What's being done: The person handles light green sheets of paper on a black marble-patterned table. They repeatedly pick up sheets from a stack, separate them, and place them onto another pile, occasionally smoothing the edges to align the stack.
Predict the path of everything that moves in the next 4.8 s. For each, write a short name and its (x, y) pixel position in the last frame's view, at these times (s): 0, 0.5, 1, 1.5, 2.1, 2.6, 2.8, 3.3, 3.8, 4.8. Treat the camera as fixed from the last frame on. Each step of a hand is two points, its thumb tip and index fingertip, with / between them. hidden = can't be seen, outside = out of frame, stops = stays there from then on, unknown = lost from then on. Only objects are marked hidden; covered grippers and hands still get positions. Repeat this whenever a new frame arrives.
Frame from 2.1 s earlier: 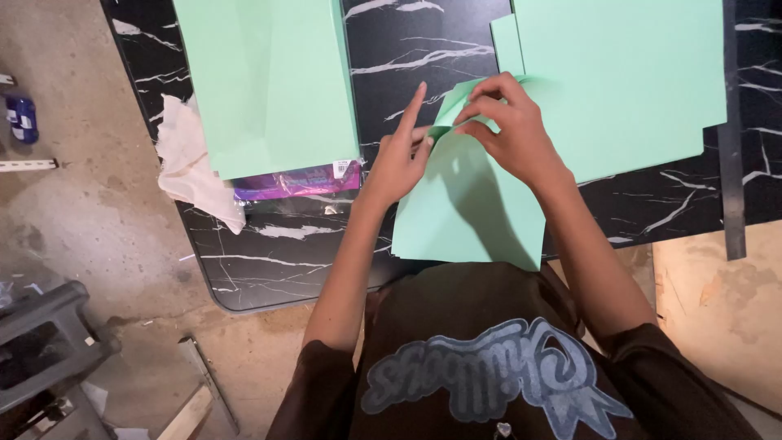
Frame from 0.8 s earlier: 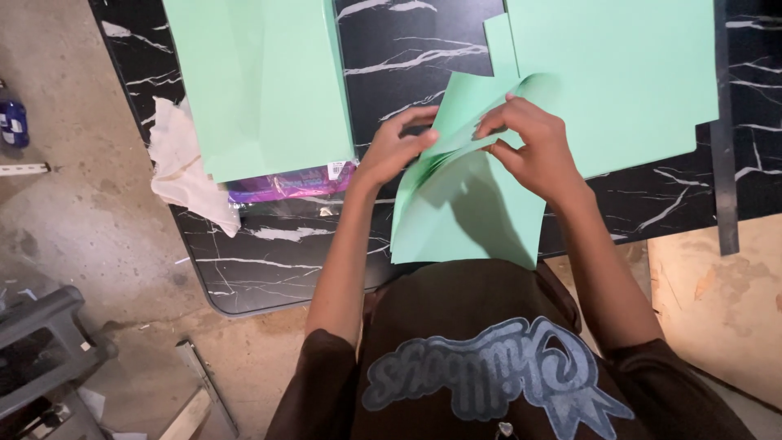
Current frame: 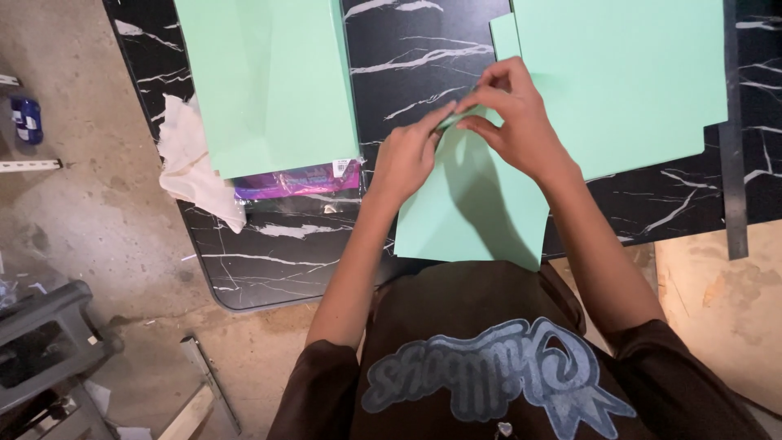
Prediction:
left hand: (437, 136)/(451, 100) (447, 119)/(438, 103) (439, 133)/(431, 73) (450, 118)/(432, 84) (433, 127)/(405, 66) (432, 117)/(428, 80) (459, 131)/(433, 77) (422, 134)/(397, 66) (434, 145)/(436, 98) (446, 165)/(427, 85)
right hand: (459, 126)/(463, 107) (487, 141)/(491, 124) (458, 128)/(451, 95) (493, 132)/(495, 116) (477, 127)/(481, 114) (469, 134)/(473, 118) (477, 143)/(477, 133) (466, 134)/(451, 88) (486, 142)/(482, 128) (490, 143)/(477, 143)

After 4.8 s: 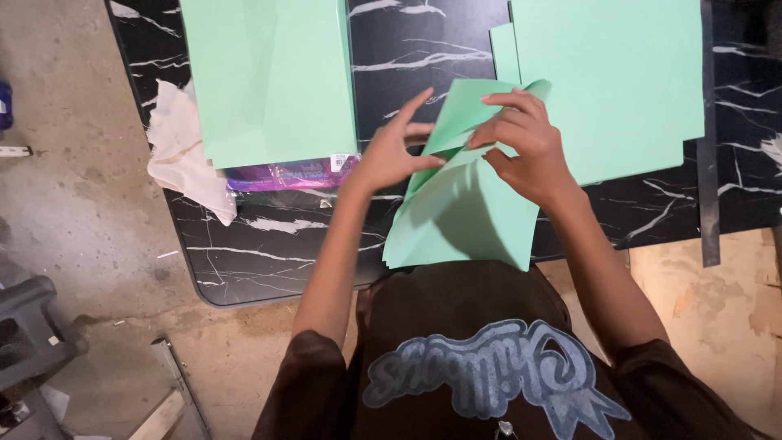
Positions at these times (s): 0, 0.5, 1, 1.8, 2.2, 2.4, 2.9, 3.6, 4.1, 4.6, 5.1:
left hand: (444, 166)/(430, 86) (433, 128)/(414, 75) (417, 151)/(419, 81) (421, 141)/(414, 80) (422, 156)/(432, 102) (448, 131)/(419, 81) (428, 144)/(408, 71) (467, 129)/(450, 66) (434, 141)/(421, 65) (455, 157)/(428, 79) (446, 130)/(409, 61)
right hand: (490, 146)/(478, 145) (476, 153)/(477, 137) (450, 140)/(456, 127) (474, 143)/(465, 139) (471, 150)/(463, 143) (486, 168)/(476, 157) (469, 148)/(471, 113) (490, 166)/(488, 157) (485, 156)/(484, 143) (493, 162)/(484, 157) (501, 170)/(497, 157)

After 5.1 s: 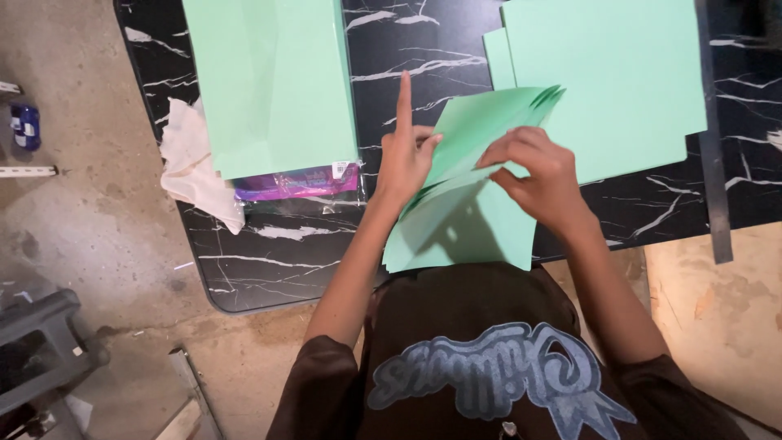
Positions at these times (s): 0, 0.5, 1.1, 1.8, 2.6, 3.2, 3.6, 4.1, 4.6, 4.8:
bundle of light green paper sheets: (468, 183) (466, 190) (473, 186) (503, 128) (481, 87) (485, 92) (477, 66) (467, 81) (449, 69) (448, 96)
left hand: (438, 138)/(399, 75) (431, 154)/(418, 84) (441, 186)/(434, 129) (411, 154)/(405, 147) (433, 133)/(413, 102) (423, 134)/(417, 119) (430, 127)/(423, 117) (417, 151)/(415, 150) (380, 116)/(379, 101) (364, 96)/(363, 82)
right hand: (491, 173)/(485, 161) (451, 151)/(460, 135) (464, 147)/(464, 134) (575, 114)/(597, 77) (522, 119)/(534, 101) (506, 126)/(532, 101) (485, 134)/(489, 127) (488, 148)/(489, 141) (502, 168)/(489, 162) (512, 188)/(499, 182)

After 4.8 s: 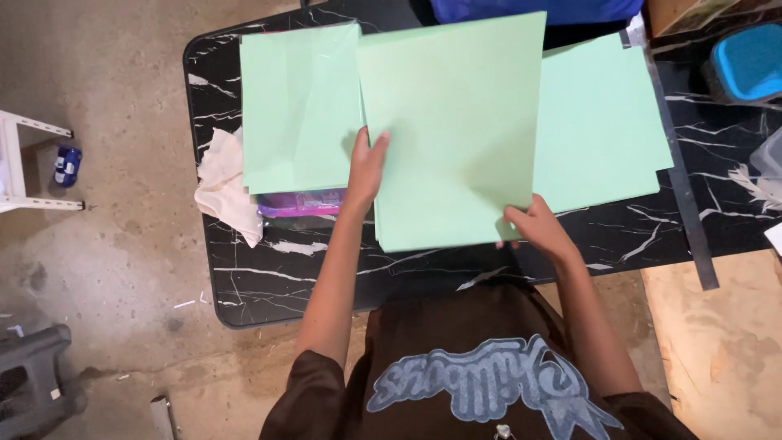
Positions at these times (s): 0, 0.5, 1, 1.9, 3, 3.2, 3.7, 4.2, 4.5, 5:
bundle of light green paper sheets: (452, 134) (466, 116) (492, 203) (483, 156) (473, 139) (470, 147) (483, 156) (464, 152) (458, 145) (463, 157)
left hand: (382, 131)/(382, 122) (402, 130)/(369, 124) (403, 155)/(333, 101) (414, 189)/(413, 167) (415, 197)/(410, 189) (417, 201)/(412, 193) (415, 202)/(415, 186) (420, 206)/(419, 206) (397, 194)/(375, 178) (354, 161)/(353, 132)
right hand: (508, 214)/(496, 210) (552, 207)/(513, 176) (560, 218)/(550, 200) (498, 199)/(501, 190) (486, 200)/(488, 191) (487, 201)/(489, 195) (488, 201)/(490, 198) (484, 204)/(486, 197) (504, 188)/(509, 180) (523, 179)/(561, 134)

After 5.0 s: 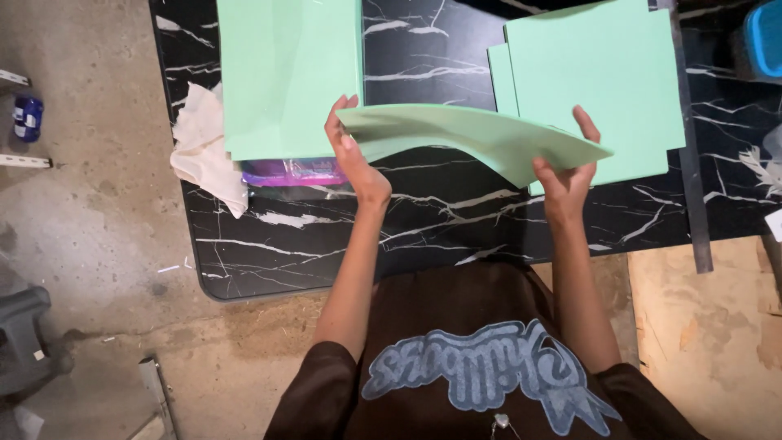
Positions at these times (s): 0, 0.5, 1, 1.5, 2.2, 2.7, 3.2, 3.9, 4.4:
bundle of light green paper sheets: (468, 132) (480, 138) (448, 142) (423, 159) (435, 176) (446, 173) (533, 175) (561, 102) (556, 101)
left hand: (348, 133)/(347, 98) (378, 130)/(376, 121) (351, 172)/(357, 179) (335, 195)/(334, 187) (350, 203)/(349, 203) (358, 198)/(361, 187) (437, 190)/(443, 172) (475, 137)/(467, 124) (473, 135)/(466, 124)
right hand: (532, 159)/(577, 110) (532, 151)/(538, 150) (512, 142)/(516, 134) (492, 149)/(486, 142) (505, 155)/(500, 147) (524, 201)/(527, 181) (631, 189)/(629, 180) (643, 89)/(643, 74) (631, 90)/(638, 69)

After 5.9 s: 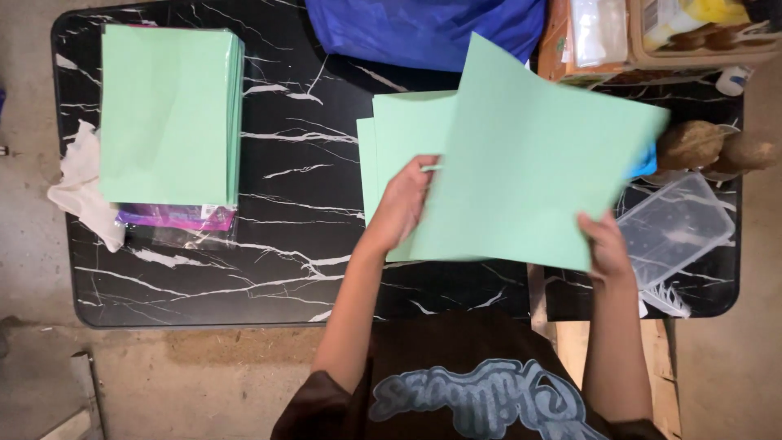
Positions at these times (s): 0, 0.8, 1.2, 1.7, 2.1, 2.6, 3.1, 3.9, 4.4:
bundle of light green paper sheets: (532, 165) (668, 198) (675, 196) (687, 206) (690, 210) (539, 168) (444, 169) (441, 176) (443, 176)
left hand: (437, 185)/(439, 163) (404, 139)/(391, 103) (407, 138)/(398, 101) (474, 131)/(463, 96) (477, 129)/(461, 94) (425, 179)/(437, 165) (364, 190)/(361, 197) (365, 200)/(349, 191) (375, 184)/(350, 178)
right hand: (580, 212)/(589, 185) (680, 286)/(690, 261) (679, 290)/(688, 264) (698, 311)/(693, 279) (693, 305)/(682, 281) (591, 228)/(605, 187) (508, 191)/(510, 161) (515, 187)/(527, 167) (516, 176)/(531, 163)

